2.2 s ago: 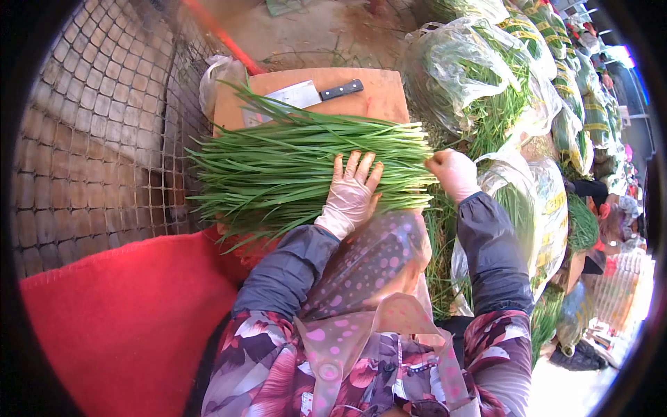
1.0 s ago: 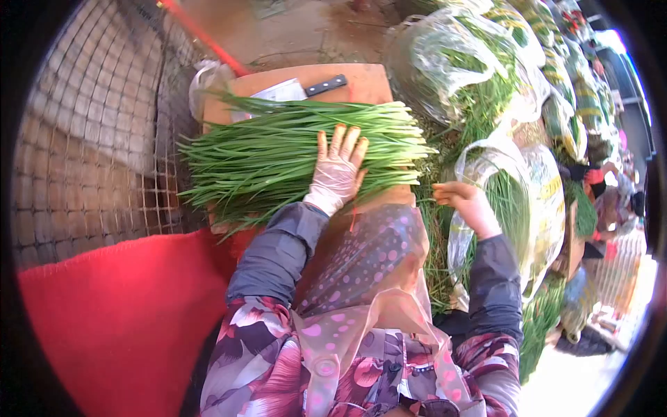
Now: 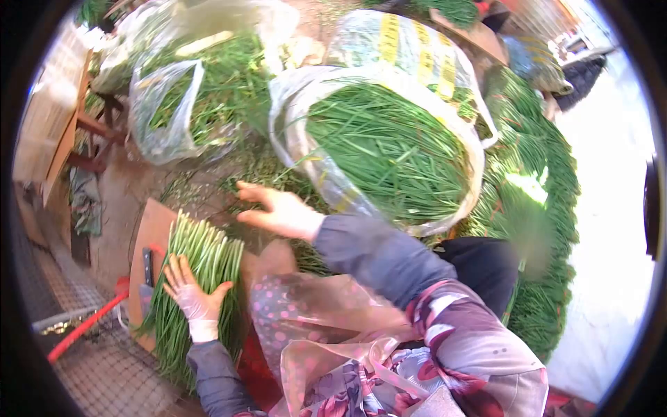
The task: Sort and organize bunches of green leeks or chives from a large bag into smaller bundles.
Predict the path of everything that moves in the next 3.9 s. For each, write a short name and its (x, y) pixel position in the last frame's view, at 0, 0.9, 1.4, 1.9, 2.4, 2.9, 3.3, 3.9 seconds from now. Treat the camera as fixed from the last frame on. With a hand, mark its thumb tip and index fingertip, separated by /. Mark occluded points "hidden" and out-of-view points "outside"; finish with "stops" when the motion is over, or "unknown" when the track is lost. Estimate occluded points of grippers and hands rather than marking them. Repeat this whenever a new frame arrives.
bunch of green chives: hidden (424, 107) (405, 107) (406, 109) (418, 127) (402, 150) (410, 148) (413, 148)
left hand: (225, 283)/(178, 257) (409, 80)/(412, 60) (432, 174)/(432, 150) (428, 177)/(428, 153) (432, 180)/(420, 169) (414, 164)/(412, 166) (405, 168)/(408, 166) (416, 174)/(406, 166)
right hand: (250, 217)/(251, 187) (448, 127)/(447, 109) (441, 134)/(436, 108) (455, 138)/(448, 115) (445, 187)/(449, 147) (439, 178)/(450, 142) (474, 157)/(464, 134) (444, 199)/(441, 173)

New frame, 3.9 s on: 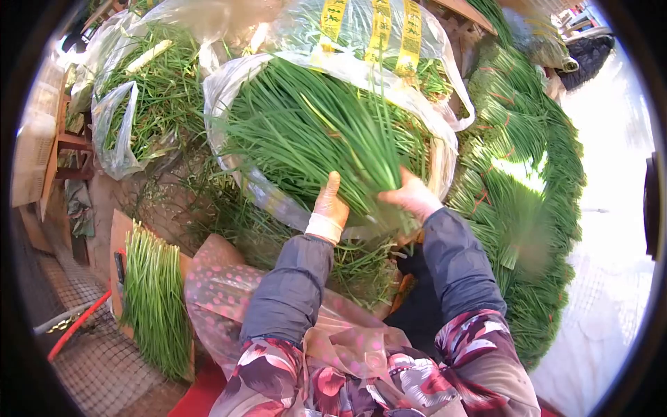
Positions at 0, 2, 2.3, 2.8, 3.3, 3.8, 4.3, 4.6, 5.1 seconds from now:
bunch of green chives: (333, 141) (357, 112) (493, 105) (352, 320) (327, 315) (309, 289) (278, 318) (244, 336) (230, 351)
left hand: (333, 173)/(335, 161) (388, 192)/(366, 122) (240, 360)/(205, 275) (328, 309)/(368, 305) (334, 325)/(342, 329) (317, 345)/(321, 336) (265, 386)/(268, 360) (239, 396)/(229, 365) (224, 402)/(202, 382)
right hand: (373, 201)/(378, 167) (343, 222)/(329, 132) (506, 98)/(497, 39) (350, 341)/(343, 319) (381, 302)/(362, 290) (315, 316)/(298, 293) (455, 205)/(450, 200) (395, 262)/(360, 252) (263, 342)/(256, 334)

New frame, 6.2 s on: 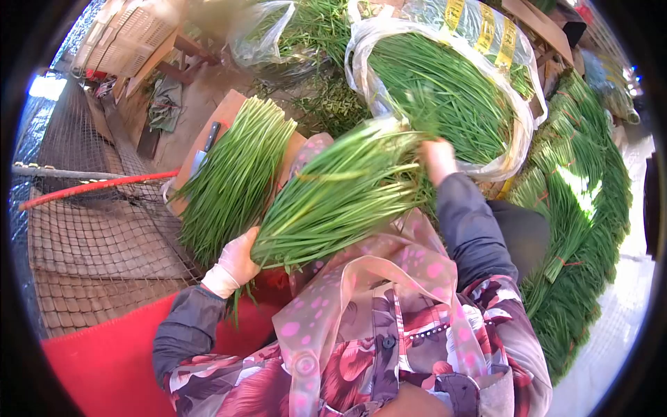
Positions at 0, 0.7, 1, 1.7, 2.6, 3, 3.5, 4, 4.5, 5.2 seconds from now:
bunch of green chives: (331, 200) (326, 210) (325, 215) (317, 233) (301, 252) (319, 232) (343, 241) (314, 222) (308, 203) (323, 205)
left hand: (263, 257)/(259, 230) (258, 260)/(261, 228) (249, 269)/(249, 236) (236, 258)/(251, 223) (239, 257)/(254, 237) (266, 248)/(258, 192) (292, 268)/(292, 244) (266, 293)/(267, 273) (255, 254)/(272, 244) (254, 250)/(274, 248)
right hand: (431, 138)/(430, 140) (385, 193)/(380, 176) (471, 131)/(470, 128) (384, 167)/(382, 161) (384, 139)/(392, 131) (406, 172)/(409, 163) (412, 184)/(415, 175) (451, 106)/(452, 109) (380, 176)/(362, 146) (429, 68)/(416, 67)

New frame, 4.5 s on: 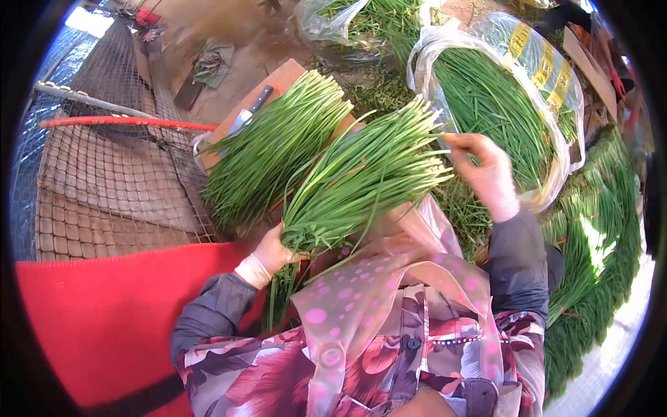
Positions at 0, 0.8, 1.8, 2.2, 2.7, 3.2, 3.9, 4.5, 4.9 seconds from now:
bunch of green chives: (352, 182) (365, 189) (373, 194) (358, 207) (434, 40) (413, 165) (367, 205) (371, 205) (360, 216)
left hand: (287, 220)/(306, 214) (285, 216)/(306, 219) (311, 236)/(312, 218) (266, 209)/(297, 179) (382, 8)/outside (345, 260)/(341, 194) (301, 259)/(293, 233) (279, 243)/(294, 208) (271, 232)/(302, 198)
right hand: (437, 171)/(429, 138) (503, 85)/(489, 80) (517, 167)/(514, 157) (471, 170)/(469, 170) (497, 190)/(402, 162) (435, 169)/(399, 151) (464, 212)/(459, 211) (499, 173)/(498, 164) (418, 189)/(420, 182)

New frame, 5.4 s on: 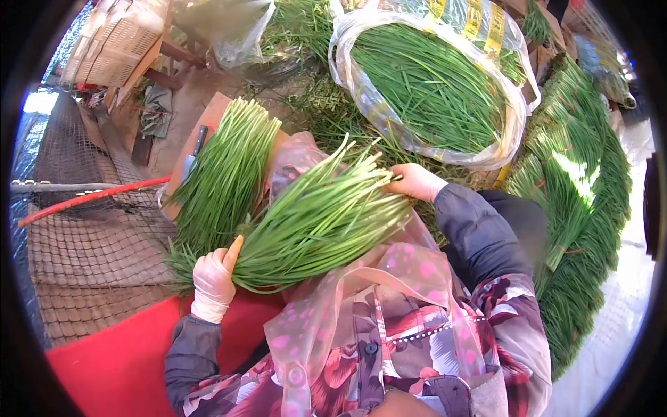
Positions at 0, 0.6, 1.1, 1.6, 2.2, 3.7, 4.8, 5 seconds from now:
bunch of green chives: (313, 224) (305, 230) (288, 239) (278, 248) (303, 226) (319, 209) (317, 211) (318, 214)
left hand: (227, 267)/(241, 236) (220, 266)/(233, 236) (222, 259)/(236, 233) (222, 255)/(241, 231) (229, 250)/(243, 223) (261, 267)/(247, 243) (256, 273)/(245, 247) (258, 279)/(249, 254)
right hand: (385, 190)/(385, 178) (390, 156)/(388, 157) (402, 164)/(398, 151) (260, 200)/(264, 202) (449, 66)/(437, 71) (357, 208)/(358, 200) (400, 154)/(397, 154) (484, 128)/(477, 129)

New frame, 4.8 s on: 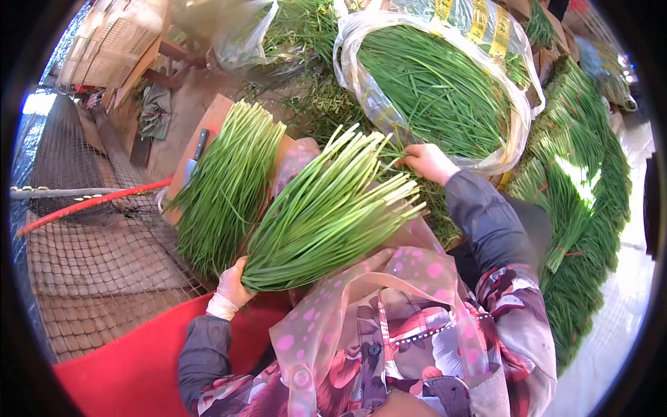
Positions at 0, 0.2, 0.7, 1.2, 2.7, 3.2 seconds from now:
bunch of green chives: (323, 219) (324, 221) (310, 240) (335, 228) (325, 236) (330, 226)
left hand: (263, 283)/(251, 256) (264, 288)/(255, 262) (234, 274)/(240, 247) (261, 233)/(261, 183) (256, 271)/(258, 250) (269, 239)/(253, 188)
right hand: (408, 161)/(404, 160) (490, 134)/(484, 134) (359, 179)/(346, 172) (412, 183)/(406, 176) (431, 101)/(416, 85) (410, 171)/(400, 169)

